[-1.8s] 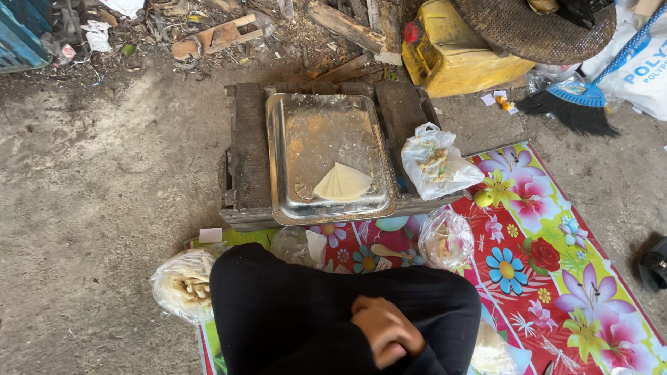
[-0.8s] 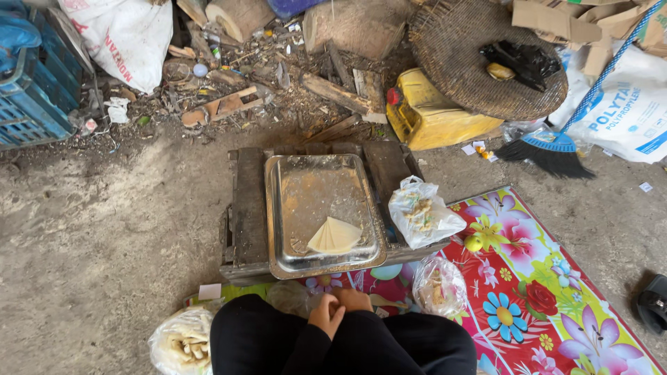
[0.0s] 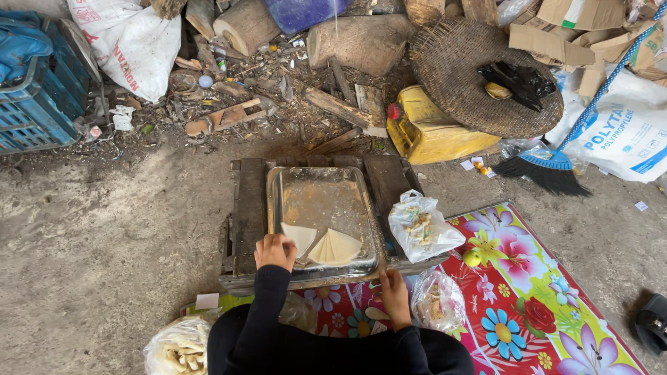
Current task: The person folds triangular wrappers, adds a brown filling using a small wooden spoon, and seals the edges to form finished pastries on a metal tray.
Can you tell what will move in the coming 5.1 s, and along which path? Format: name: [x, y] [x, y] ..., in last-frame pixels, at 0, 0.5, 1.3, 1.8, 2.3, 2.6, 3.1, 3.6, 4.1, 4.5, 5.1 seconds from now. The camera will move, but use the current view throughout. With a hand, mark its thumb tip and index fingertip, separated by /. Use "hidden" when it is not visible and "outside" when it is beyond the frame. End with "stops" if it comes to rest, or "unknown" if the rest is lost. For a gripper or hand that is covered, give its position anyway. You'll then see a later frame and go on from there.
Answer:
dark wooden crate: [325, 223] [327, 218] [325, 236] [326, 224] stops
clear plastic bag with brown contents: [438, 302] [438, 302] [438, 302] [431, 303] [453, 297] [479, 304] [497, 308] stops
triangular pastry wrapper: hidden hidden hidden hidden hidden [324, 259] [324, 262] [348, 213] [325, 181] [312, 216] [318, 234]
left hand: [293, 243]/[284, 240] [254, 238]/[238, 228] [252, 265]/[232, 254] [326, 284]/[323, 264] [327, 288]/[324, 268] [324, 285]/[321, 272] [323, 275]/[320, 272] [340, 210]/[340, 207] [314, 186]/[313, 184] [311, 205]/[311, 203] [311, 217]/[311, 214]
right hand: [383, 272]/[381, 274] [396, 262]/[379, 256] [402, 283]/[379, 271] [425, 312]/[430, 308] [493, 290]/[492, 290] [518, 308]/[523, 308] [427, 251]/[427, 239] [352, 221]/[353, 208] [335, 190]/[335, 187] [403, 213]/[410, 204] [414, 246]/[411, 235]

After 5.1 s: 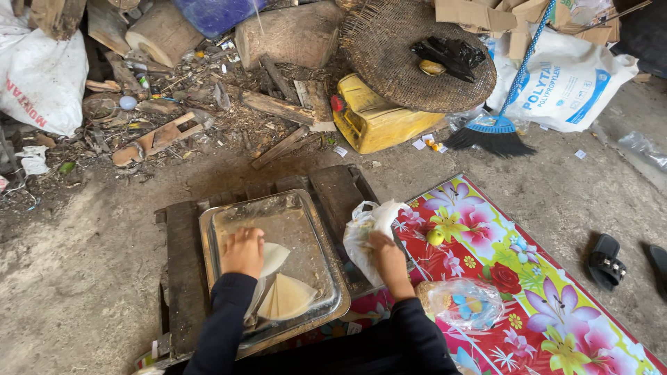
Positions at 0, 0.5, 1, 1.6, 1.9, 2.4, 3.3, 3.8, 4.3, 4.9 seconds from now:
white plastic bag of filling: [372, 237] [372, 258] [372, 243] [371, 233] [371, 239] stops
left hand: [263, 240]/[262, 237] [345, 253]/[337, 246] [341, 229]/[327, 218] [337, 238]/[316, 220] [358, 258]/[348, 239] [366, 277]/[366, 275] [367, 281]/[369, 279] [366, 281]/[369, 275] [374, 285]/[374, 282] [378, 287]/[384, 284]
right hand: [376, 247]/[372, 236] [402, 244]/[397, 242] [414, 245]/[412, 242] [401, 260]/[398, 269] [381, 303]/[382, 304] [372, 305]/[372, 297] [387, 250]/[390, 248] [386, 242]/[391, 241] [398, 255]/[400, 250] [398, 252]/[399, 248]

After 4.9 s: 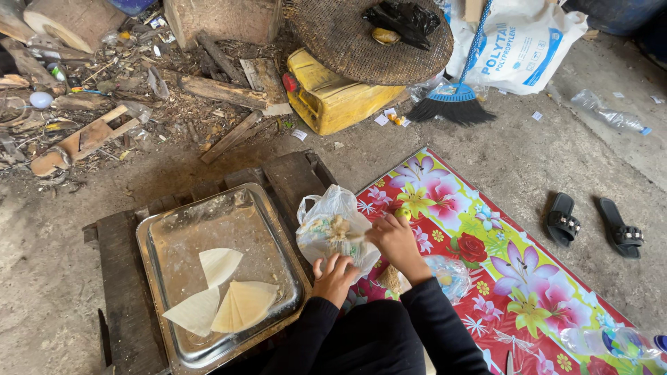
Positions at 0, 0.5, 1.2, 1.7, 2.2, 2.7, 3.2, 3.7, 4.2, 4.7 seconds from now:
white plastic bag of filling: [335, 229] [333, 231] [345, 236] [347, 239] [347, 239] [345, 238] [338, 238] [340, 242] [344, 231] [344, 241]
small wooden spoon: [354, 237] [345, 241] [338, 225] [332, 225] [334, 224] [357, 224] [355, 230] [344, 229] [347, 222] [350, 232]
left hand: [350, 276]/[355, 272] [351, 279]/[360, 274] [315, 224]/[309, 222] [316, 224]/[311, 224] [315, 221]/[313, 221] [303, 219]/[302, 220] [292, 221]/[288, 215] [337, 205]/[333, 200] [329, 198]/[325, 196] [330, 214]/[325, 208]
right hand: [367, 239]/[367, 235] [357, 236]/[361, 233] [350, 226]/[346, 221] [341, 226]/[338, 222] [346, 227]/[342, 222] [369, 227]/[366, 219] [367, 237]/[364, 226] [355, 236]/[352, 224] [357, 235]/[356, 226] [362, 244]/[362, 233]

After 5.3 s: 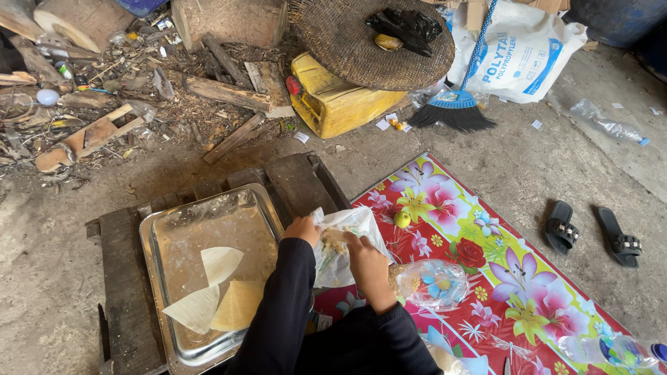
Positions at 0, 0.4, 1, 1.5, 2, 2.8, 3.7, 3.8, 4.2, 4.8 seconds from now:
small wooden spoon: [337, 236] [344, 253] [358, 234] [340, 243] [350, 241] [333, 252] [368, 228] [348, 236] [356, 239] [353, 247]
left hand: [318, 226]/[309, 217] [319, 227]/[314, 224] [326, 243]/[315, 244] [319, 249]/[314, 251] [315, 250]/[311, 253] [312, 251]/[309, 254] [310, 252]/[306, 255] stops
right hand: [351, 243]/[349, 233] [357, 259]/[354, 251] [373, 245]/[369, 232] [357, 247]/[349, 239] [358, 245]/[356, 242] [347, 253]/[346, 248] [373, 236]/[370, 234] [364, 243]/[358, 236] [369, 241]/[365, 238] [360, 244]/[362, 245]

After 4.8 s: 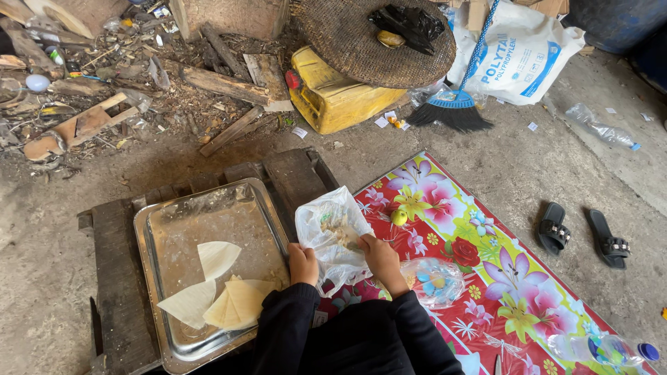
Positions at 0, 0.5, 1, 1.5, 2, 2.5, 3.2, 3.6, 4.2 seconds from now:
triangular pastry wrapper: [217, 257] [217, 257] [217, 257] [217, 257] [217, 257] [226, 263] [228, 215] [222, 213] [207, 212]
left hand: [307, 248]/[303, 247] [331, 268]/[330, 252] [277, 305]/[272, 299] outside/[149, 368] [198, 365]/[188, 350] [219, 300]/[210, 287] [212, 212]/[217, 205] [225, 194]/[229, 187] [197, 251]/[195, 248]
right hand: [359, 241]/[362, 243] [352, 272]/[352, 258] [429, 319]/[433, 308] [456, 340]/[462, 326] [330, 322]/[327, 309] [239, 262]/[241, 239] [238, 217]/[234, 196] [242, 213]/[241, 207] [244, 249]/[239, 237]

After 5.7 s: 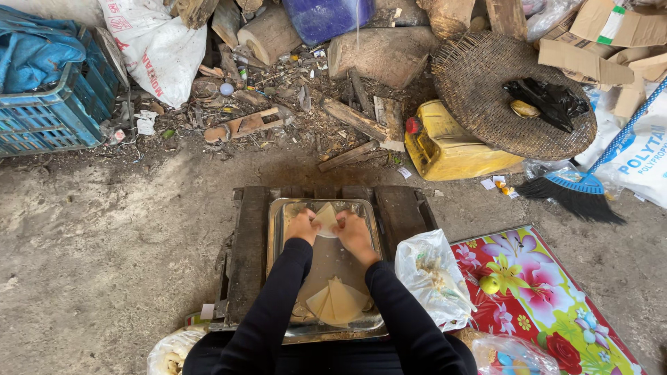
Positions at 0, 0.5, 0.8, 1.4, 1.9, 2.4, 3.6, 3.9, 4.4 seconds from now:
triangular pastry wrapper: hidden hidden [348, 297] [352, 282] [343, 275] [330, 285] [326, 242] stops
left hand: [320, 224]/[313, 217] [316, 231]/[311, 224] [318, 228]/[309, 225] [320, 244]/[321, 239] [319, 257]/[325, 249] [322, 287]/[318, 283] [323, 229]/[322, 220] [320, 230]/[316, 226] [316, 235]/[312, 228]
right hand: [334, 227]/[339, 218] [333, 233]/[340, 221] [343, 282]/[347, 272] [350, 282]/[349, 268] [348, 259]/[341, 240] [332, 292]/[328, 276] [330, 243]/[338, 244] [339, 253]/[341, 242] [336, 283]/[339, 276]

